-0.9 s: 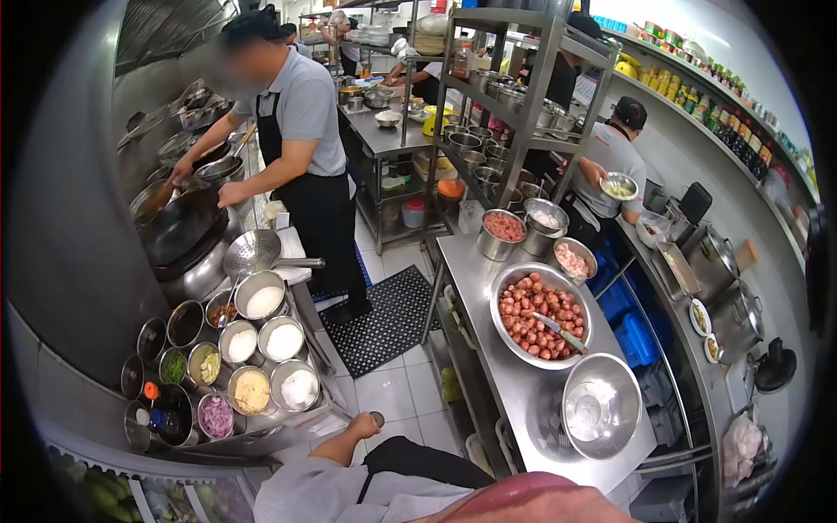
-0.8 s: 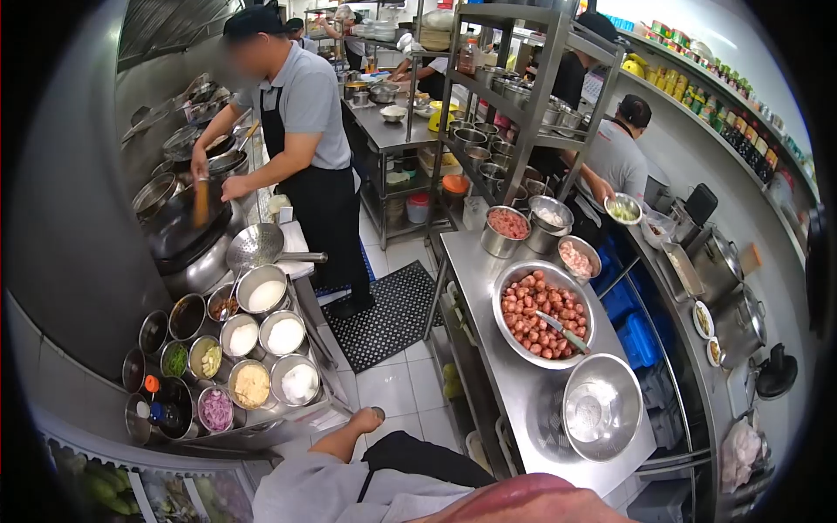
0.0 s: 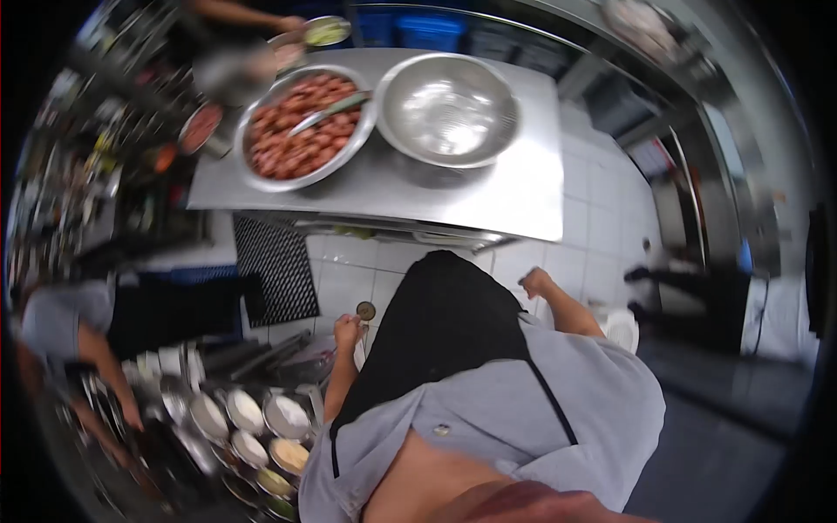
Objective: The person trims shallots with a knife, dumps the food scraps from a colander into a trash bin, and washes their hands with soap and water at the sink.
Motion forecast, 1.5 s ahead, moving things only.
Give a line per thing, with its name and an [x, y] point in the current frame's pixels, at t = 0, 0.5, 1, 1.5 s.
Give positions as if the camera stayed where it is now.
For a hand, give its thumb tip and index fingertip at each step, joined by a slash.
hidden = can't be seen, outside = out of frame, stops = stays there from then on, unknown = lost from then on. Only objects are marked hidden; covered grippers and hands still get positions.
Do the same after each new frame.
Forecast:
left hand: [357, 314]/[358, 322] [378, 309]/[377, 305] [464, 304]/[458, 299] [484, 299]/[471, 300]
right hand: [519, 285]/[524, 290] [548, 340]/[550, 344] [502, 303]/[501, 296] [556, 290]/[554, 290]

